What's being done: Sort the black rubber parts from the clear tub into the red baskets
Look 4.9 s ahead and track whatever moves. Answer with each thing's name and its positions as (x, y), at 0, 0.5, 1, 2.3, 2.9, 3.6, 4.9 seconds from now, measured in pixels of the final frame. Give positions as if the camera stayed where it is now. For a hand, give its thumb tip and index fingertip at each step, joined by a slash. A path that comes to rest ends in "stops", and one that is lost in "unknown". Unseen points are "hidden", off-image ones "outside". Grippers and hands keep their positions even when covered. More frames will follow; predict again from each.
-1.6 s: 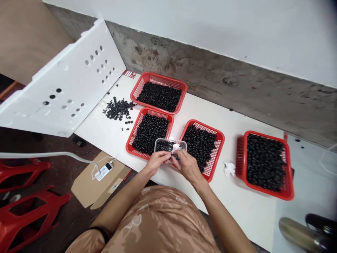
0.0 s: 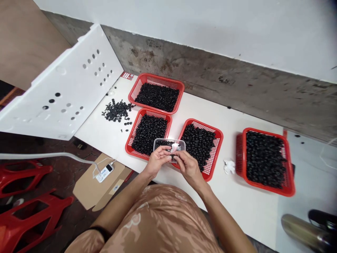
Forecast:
left hand: (173, 157)/(171, 149) (174, 156)/(175, 154) (173, 158)/(175, 160) (176, 152)/(179, 151) (178, 157)/(178, 158) (177, 158)/(177, 158) (168, 153)/(167, 151)
right hand: (177, 157)/(172, 154) (174, 159)/(173, 151) (170, 160)/(171, 153) (195, 154)/(201, 148) (192, 158)/(190, 155) (191, 157)/(189, 155) (175, 151)/(174, 149)

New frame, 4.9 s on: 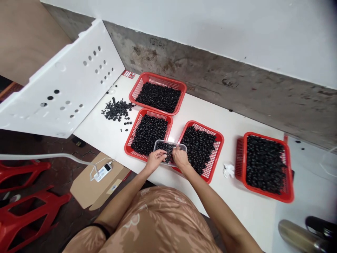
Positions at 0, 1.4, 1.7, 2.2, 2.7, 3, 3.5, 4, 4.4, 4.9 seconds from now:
small black rubber part: hidden hidden hidden (168, 155) (170, 155) (170, 155) (169, 167) (166, 168) (165, 165) (172, 158)
left hand: (168, 155)/(167, 153) (165, 154)/(166, 150) (166, 154)/(166, 151) (168, 156)/(166, 146) (167, 155)/(168, 152) (168, 156)/(168, 153) (170, 170)/(171, 166) (167, 169)/(167, 166) (165, 165)/(166, 163) (172, 159)/(173, 159)
right hand: (175, 153)/(174, 151) (174, 153)/(173, 152) (173, 153)/(172, 152) (171, 156)/(167, 155) (174, 155)/(171, 154) (172, 157)/(171, 149) (169, 172)/(167, 159) (178, 153)/(175, 155) (173, 154)/(171, 155) (175, 161)/(171, 158)

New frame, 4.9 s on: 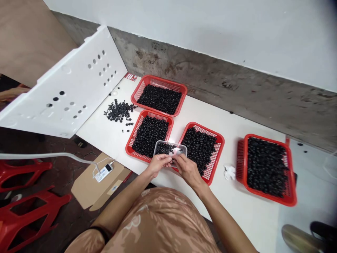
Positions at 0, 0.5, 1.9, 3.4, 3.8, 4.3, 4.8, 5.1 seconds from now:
small black rubber part: (172, 158) (174, 158) (176, 158) (177, 165) (176, 163) (175, 162) (175, 164) (175, 165)
left hand: (173, 159)/(173, 159) (173, 158)/(175, 161) (176, 161)/(175, 154) (178, 167)/(179, 168) (176, 162)/(177, 166) (175, 162)/(177, 164) (174, 164)/(177, 167) (177, 165)/(179, 169)
right hand: (175, 161)/(171, 158) (177, 160)/(173, 157) (181, 164)/(175, 156) (174, 169)/(172, 161) (176, 167)/(172, 157) (170, 163)/(173, 159) (170, 166)/(174, 163) (171, 170)/(173, 164)

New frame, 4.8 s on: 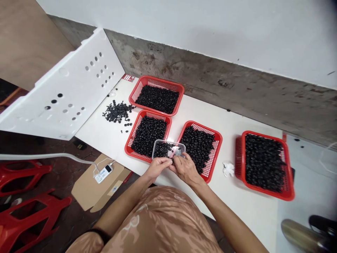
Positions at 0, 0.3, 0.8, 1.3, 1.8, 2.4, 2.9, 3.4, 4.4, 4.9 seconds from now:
small black rubber part: (173, 162) (174, 163) (183, 162) hidden hidden hidden hidden hidden hidden hidden
small black rubber part: hidden hidden hidden hidden hidden hidden hidden (178, 159) (168, 166) (168, 161)
left hand: (172, 162)/(175, 165) (175, 163)/(177, 167) (172, 161)/(173, 159) (159, 150)/(162, 150) (167, 159)/(168, 161) (167, 159)/(166, 162) (168, 158)/(167, 161) (176, 162)/(177, 158) (169, 168)/(168, 165) (167, 160)/(169, 161)
right hand: (169, 164)/(173, 161) (170, 168)/(172, 163) (182, 162)/(185, 160) (192, 163)/(193, 162) (186, 159)/(185, 157) (170, 151)/(170, 154) (180, 153)/(178, 154) (182, 161)/(180, 157) (175, 150)/(173, 152) (170, 161)/(167, 159)

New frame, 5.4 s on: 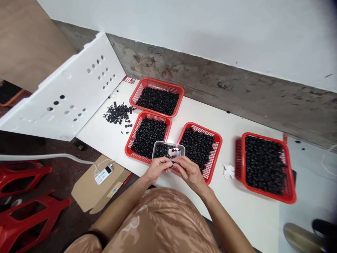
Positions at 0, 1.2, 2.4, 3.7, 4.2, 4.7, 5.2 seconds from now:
right hand: (176, 165)/(170, 160) (174, 165)/(172, 158) (174, 169)/(173, 161) (180, 166)/(175, 162) (181, 166)/(177, 161) (180, 169)/(176, 163) (179, 167)/(174, 163)

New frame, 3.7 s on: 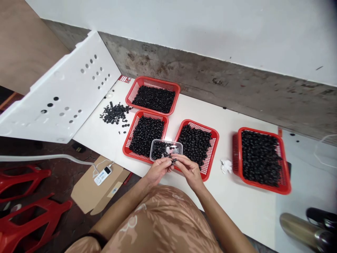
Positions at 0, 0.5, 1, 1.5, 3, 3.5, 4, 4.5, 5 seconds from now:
small black rubber part: (173, 161) (173, 161) (174, 163) (173, 163) (180, 163) hidden hidden hidden hidden
left hand: (171, 161)/(175, 163) (171, 161)/(174, 162) (173, 162)/(175, 166) (173, 162)/(174, 168) (173, 159)/(175, 164) (172, 150)/(173, 150) (162, 156)/(166, 152) (160, 155)/(163, 152) (160, 153)/(162, 152)
right hand: (177, 163)/(172, 160) (178, 164)/(174, 158) (177, 166)/(173, 161) (176, 165)/(171, 161) (178, 166)/(178, 163) (190, 156)/(189, 153) (174, 147)/(174, 148) (170, 150)/(169, 152) (169, 150)/(168, 151)

